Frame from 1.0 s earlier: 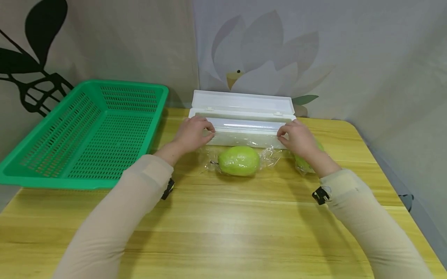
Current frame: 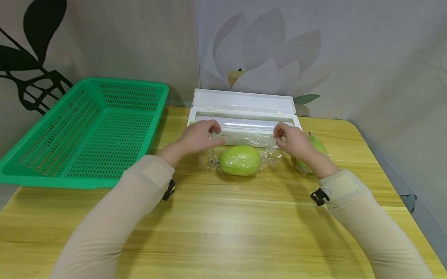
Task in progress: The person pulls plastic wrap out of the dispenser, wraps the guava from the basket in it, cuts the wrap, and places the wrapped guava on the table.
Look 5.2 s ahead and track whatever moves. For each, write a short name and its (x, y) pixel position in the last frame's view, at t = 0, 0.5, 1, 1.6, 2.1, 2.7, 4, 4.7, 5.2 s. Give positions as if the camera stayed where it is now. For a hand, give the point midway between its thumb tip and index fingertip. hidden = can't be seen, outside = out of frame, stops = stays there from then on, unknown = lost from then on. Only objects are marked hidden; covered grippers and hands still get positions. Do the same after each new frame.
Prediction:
clear plastic wrap sheet: (243, 149) (244, 150) (243, 152) (243, 155) (242, 156) stops
left hand: (218, 137) (222, 146) (223, 144) (225, 147) (226, 146) (233, 144) (232, 144) (235, 145) (230, 142)
right hand: (272, 136) (268, 139) (264, 138) (257, 139) (252, 148) (249, 151) (250, 158) (242, 160) (244, 165)

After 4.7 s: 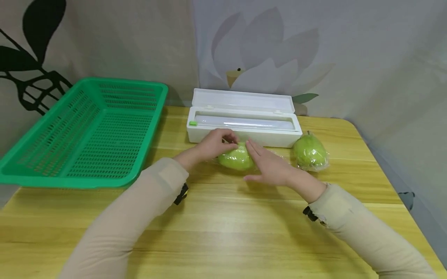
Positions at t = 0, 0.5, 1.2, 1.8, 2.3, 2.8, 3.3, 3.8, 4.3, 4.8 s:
green guava: (237, 156) (237, 156) (237, 157) (237, 159) (237, 158) (240, 160) (240, 165) stops
clear plastic wrap sheet: (238, 156) (239, 156) (239, 157) (239, 159) (245, 165) (245, 171) (244, 174) stops
left hand: (234, 144) (230, 142) (226, 141) (206, 141) (222, 154) (229, 152) (230, 152) (232, 147) stops
right hand: (241, 159) (243, 164) (243, 164) (243, 163) (243, 161) (243, 152) (243, 151) (240, 146) stops

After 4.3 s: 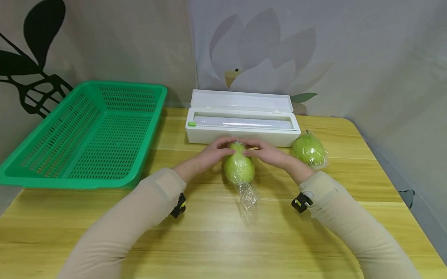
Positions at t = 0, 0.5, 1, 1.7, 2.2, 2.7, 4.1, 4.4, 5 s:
left hand: (233, 144) (232, 145) (231, 145) (232, 160) (231, 174) (235, 187) (233, 182) (234, 185) (234, 179)
right hand: (236, 146) (236, 146) (237, 153) (243, 163) (248, 182) (245, 179) (244, 185) (245, 183) (244, 177)

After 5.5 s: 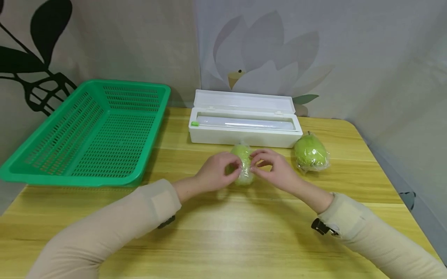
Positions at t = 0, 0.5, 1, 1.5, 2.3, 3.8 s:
left hand: (237, 170) (235, 165) (234, 160) (230, 152) (232, 158) (237, 161)
right hand: (246, 169) (244, 165) (246, 160) (248, 155) (248, 157) (252, 161)

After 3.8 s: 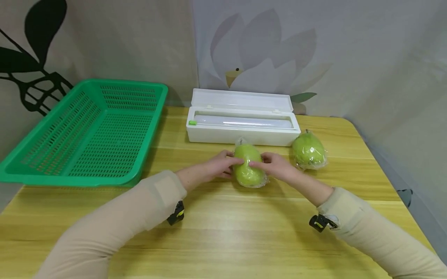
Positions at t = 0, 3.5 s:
green guava: (248, 165) (346, 177)
clear plastic wrap sheet: (249, 167) (346, 179)
left hand: (235, 159) (314, 175)

